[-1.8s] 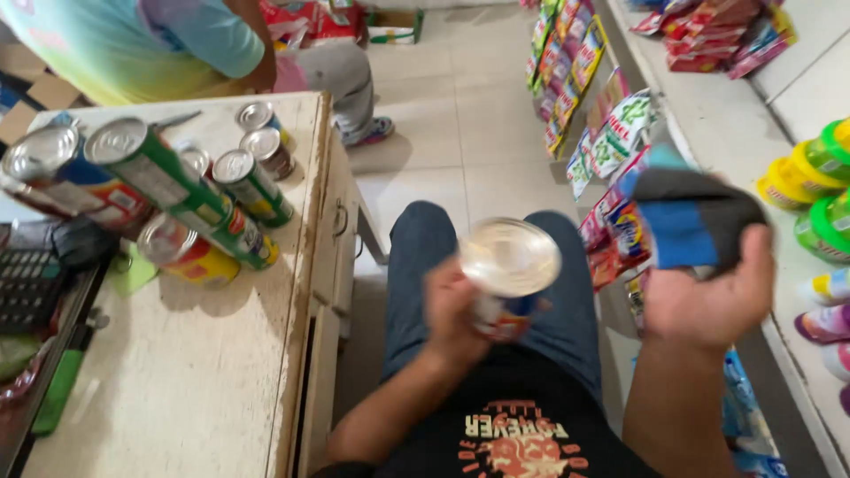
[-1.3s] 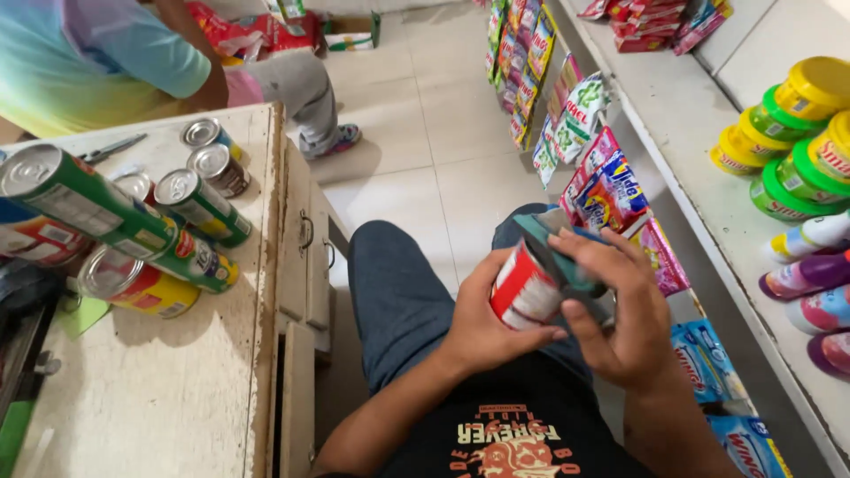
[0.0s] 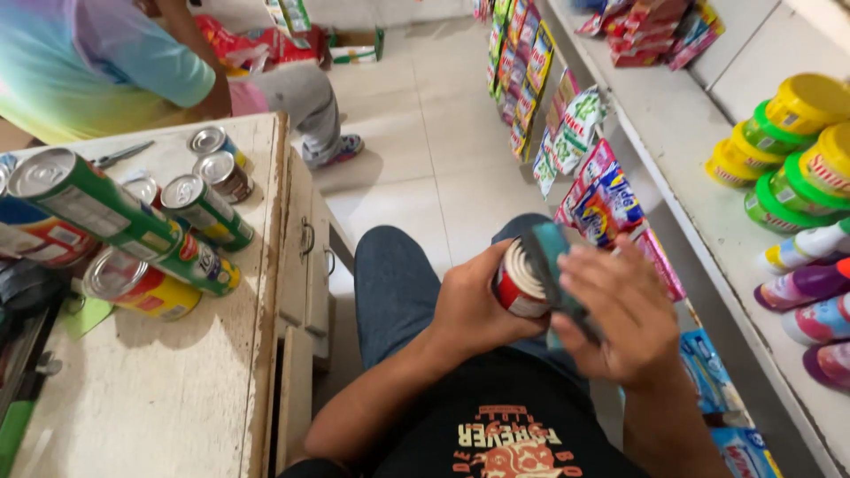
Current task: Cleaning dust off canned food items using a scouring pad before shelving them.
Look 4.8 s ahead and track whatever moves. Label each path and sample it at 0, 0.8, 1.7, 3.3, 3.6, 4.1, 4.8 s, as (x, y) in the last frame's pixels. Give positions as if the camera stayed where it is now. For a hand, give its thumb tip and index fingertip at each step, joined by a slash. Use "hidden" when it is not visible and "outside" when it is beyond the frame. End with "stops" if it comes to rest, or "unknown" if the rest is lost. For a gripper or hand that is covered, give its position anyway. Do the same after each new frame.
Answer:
red and blue milk can: (519, 280) (511, 263) (511, 264) (496, 256) (497, 257) (495, 254) (492, 250)
teal, gray and blue scouring pad: (555, 272) (549, 263) (545, 262) (535, 245) (536, 247) (512, 248) (521, 249)
left hand: (550, 318)/(524, 241) (536, 297)/(517, 231) (547, 299)/(515, 213) (535, 282)/(507, 206) (536, 285)/(508, 210) (531, 288)/(499, 198) (529, 268)/(503, 210)
right hand: (551, 306)/(563, 265) (545, 303)/(560, 259) (540, 301)/(550, 249) outside/(706, 417) (586, 365)/(585, 304) (506, 292)/(512, 241) (512, 307)/(524, 248)

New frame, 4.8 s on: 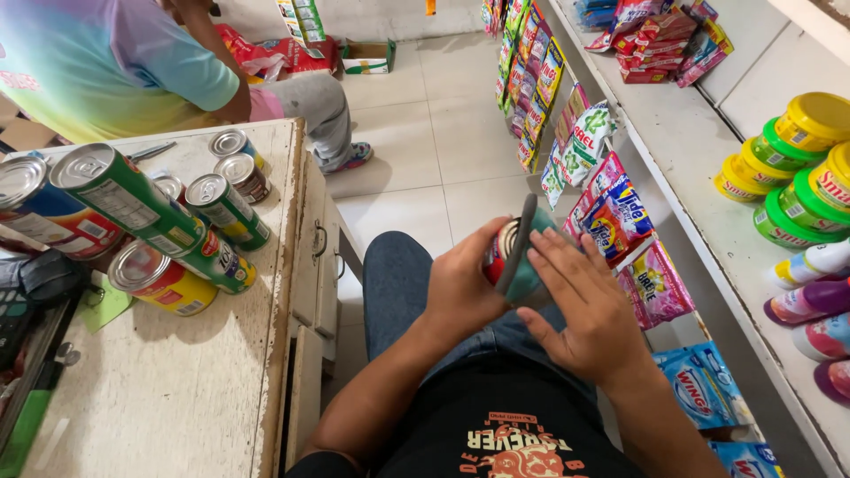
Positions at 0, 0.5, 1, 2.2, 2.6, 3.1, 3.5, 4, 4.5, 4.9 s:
teal, gray and blue scouring pad: (527, 252) (526, 247) (525, 251) (528, 258) (527, 259) (526, 261) (526, 265) (528, 261) (534, 269) (535, 265)
left hand: (534, 273)/(511, 216) (531, 276)/(510, 218) (534, 285)/(517, 224) (535, 298)/(507, 225) (538, 290)/(514, 225) (546, 303)/(521, 224) (542, 305)/(523, 228) (537, 300)/(512, 222) (538, 298)/(519, 229) (535, 301)/(518, 225)
right hand: (517, 309)/(531, 252) (510, 314)/(529, 248) (514, 309)/(533, 250) (525, 320)/(536, 269) (525, 308)/(539, 257) (522, 308)/(533, 254) (521, 310)/(531, 263) stops

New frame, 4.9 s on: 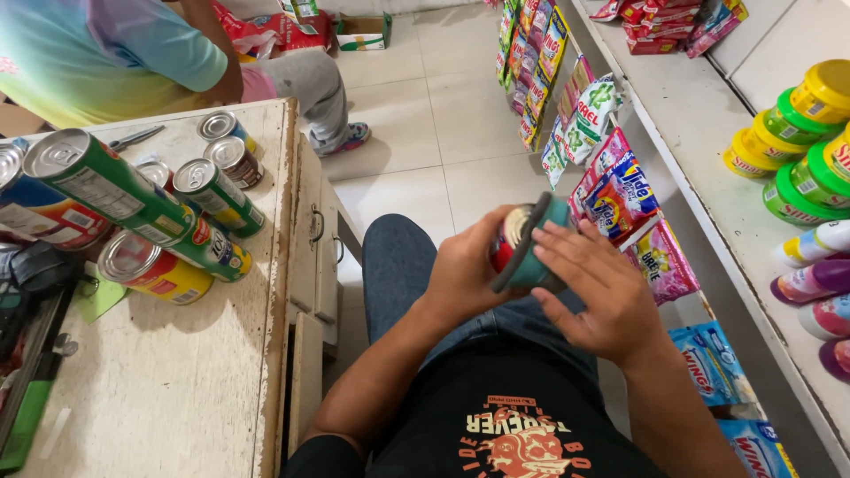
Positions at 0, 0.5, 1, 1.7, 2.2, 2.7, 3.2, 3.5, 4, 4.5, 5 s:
red and blue milk can: (509, 239) (505, 238) (504, 256) (503, 234) (504, 232) (486, 230) (488, 222) (497, 246) (491, 242) (497, 246) (506, 234)
teal, gray and blue scouring pad: (535, 247) (534, 249) (532, 254) (530, 247) (525, 243) (502, 254) (504, 275) (522, 255) (515, 263) (525, 270) (532, 256)
left hand: (536, 284)/(518, 206) (527, 258)/(513, 201) (534, 270)/(523, 213) (536, 274)/(515, 202) (501, 247)/(520, 201) (461, 205)/(517, 217) (470, 210)/(520, 220) (487, 215)/(532, 217) (475, 210)/(519, 217) (477, 214)/(518, 215) (495, 228)/(516, 211)
right hand: (534, 289)/(536, 247) (535, 294)/(536, 272) (522, 306)/(524, 272) (524, 302)/(525, 269) (519, 297)/(527, 243) (500, 340)/(493, 292) (500, 334)/(493, 283) (508, 307)/(528, 235) (517, 299)/(512, 264) (538, 296)/(526, 274) (513, 302)/(546, 230)

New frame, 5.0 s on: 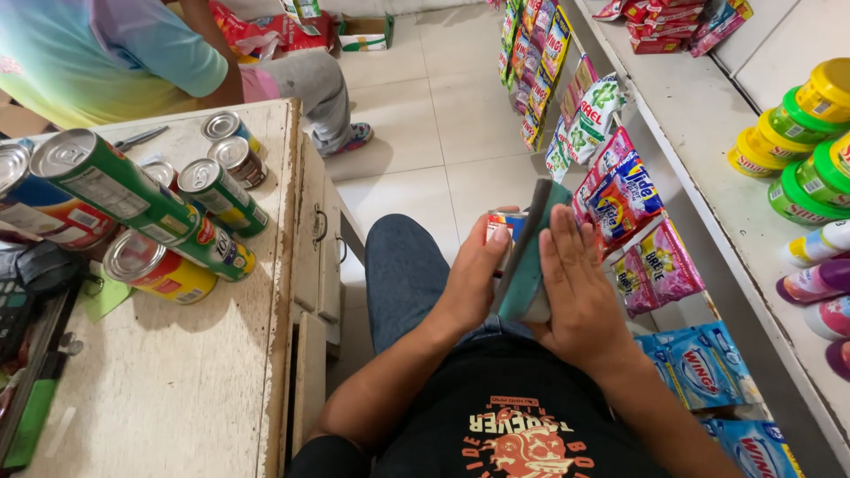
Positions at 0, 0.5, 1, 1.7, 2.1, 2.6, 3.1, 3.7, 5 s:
red and blue milk can: (506, 234) (491, 243) (492, 230) (488, 233) (490, 236) (496, 235) (496, 234) (493, 241) (505, 237)
teal, gray and blue scouring pad: (533, 255) (520, 292) (522, 267) (509, 256) (510, 253) (515, 261) (513, 269) (522, 274) (528, 272)
left hand: (496, 228)/(517, 211) (479, 219)/(512, 213) (488, 223)/(515, 217) (478, 217)/(504, 210) (476, 213)/(493, 201) (487, 220)/(503, 210) (473, 218)/(501, 216) (477, 222)/(489, 214) (514, 243)/(509, 215)
right hand: (514, 301)/(545, 229) (515, 307)/(515, 266) (545, 394)/(520, 245) (514, 290)/(508, 253) (520, 289)/(514, 249) (541, 287)/(525, 236) (539, 292)/(517, 250) (543, 288)/(528, 260) (515, 301)/(539, 222)

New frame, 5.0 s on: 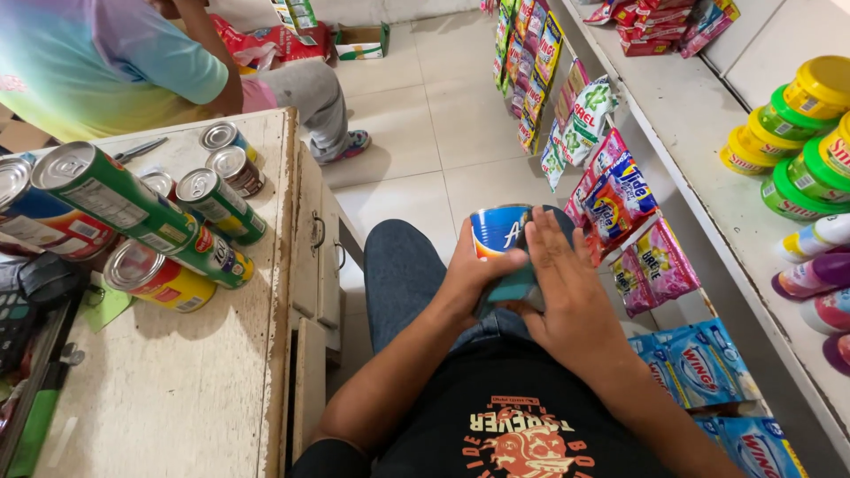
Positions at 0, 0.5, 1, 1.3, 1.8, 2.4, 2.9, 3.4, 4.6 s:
red and blue milk can: (501, 239) (480, 227) (484, 230) (479, 240) (493, 260) (497, 247) (501, 248) (502, 241) (481, 235)
teal, gray and blue scouring pad: (523, 274) (497, 264) (509, 250) (500, 277) (519, 276) (523, 275) (521, 273) (516, 272) (504, 268)
left hand: (509, 245)/(504, 218) (474, 221)/(515, 219) (479, 226)/(528, 222) (455, 213)/(510, 221) (484, 235)/(537, 233) (474, 221)/(504, 218) (498, 230)/(527, 226) (497, 230)/(529, 234) (490, 232)/(523, 222)
right hand: (512, 303)/(533, 224) (490, 323)/(520, 243) (502, 326)/(530, 231) (503, 329)/(510, 274) (513, 329)/(535, 243) (538, 305)/(536, 251) (538, 303)/(527, 245) (506, 319)/(543, 229) (499, 325)/(520, 254)

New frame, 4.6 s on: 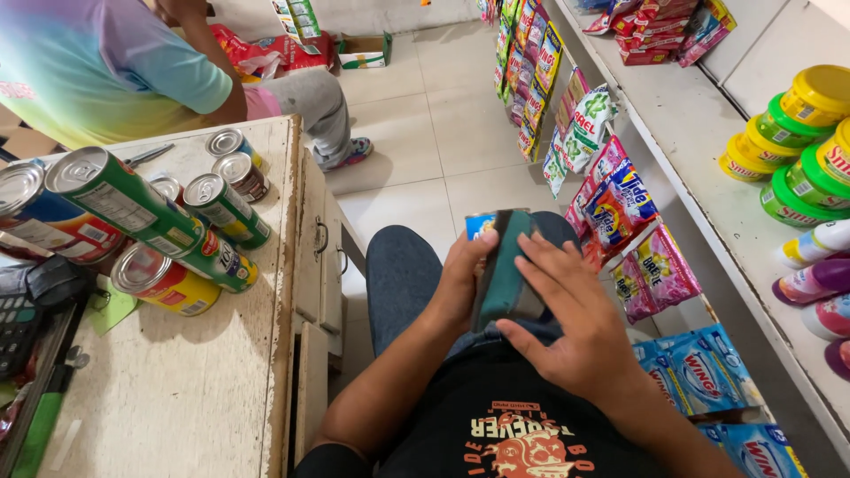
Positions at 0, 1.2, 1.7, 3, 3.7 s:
red and blue milk can: (482, 239) (496, 272) (479, 238) (503, 273) (497, 268)
teal, gray and blue scouring pad: (505, 271) (526, 267) (501, 292) (535, 271) (532, 277)
left hand: (491, 236)/(524, 226) (498, 237)/(527, 227) (463, 220)/(507, 221) (503, 252)/(527, 234) (489, 240)/(514, 226)
right hand: (499, 327)/(520, 256) (501, 320)/(535, 233) (493, 346)/(504, 282) (514, 331)/(546, 233) (511, 346)/(540, 248)

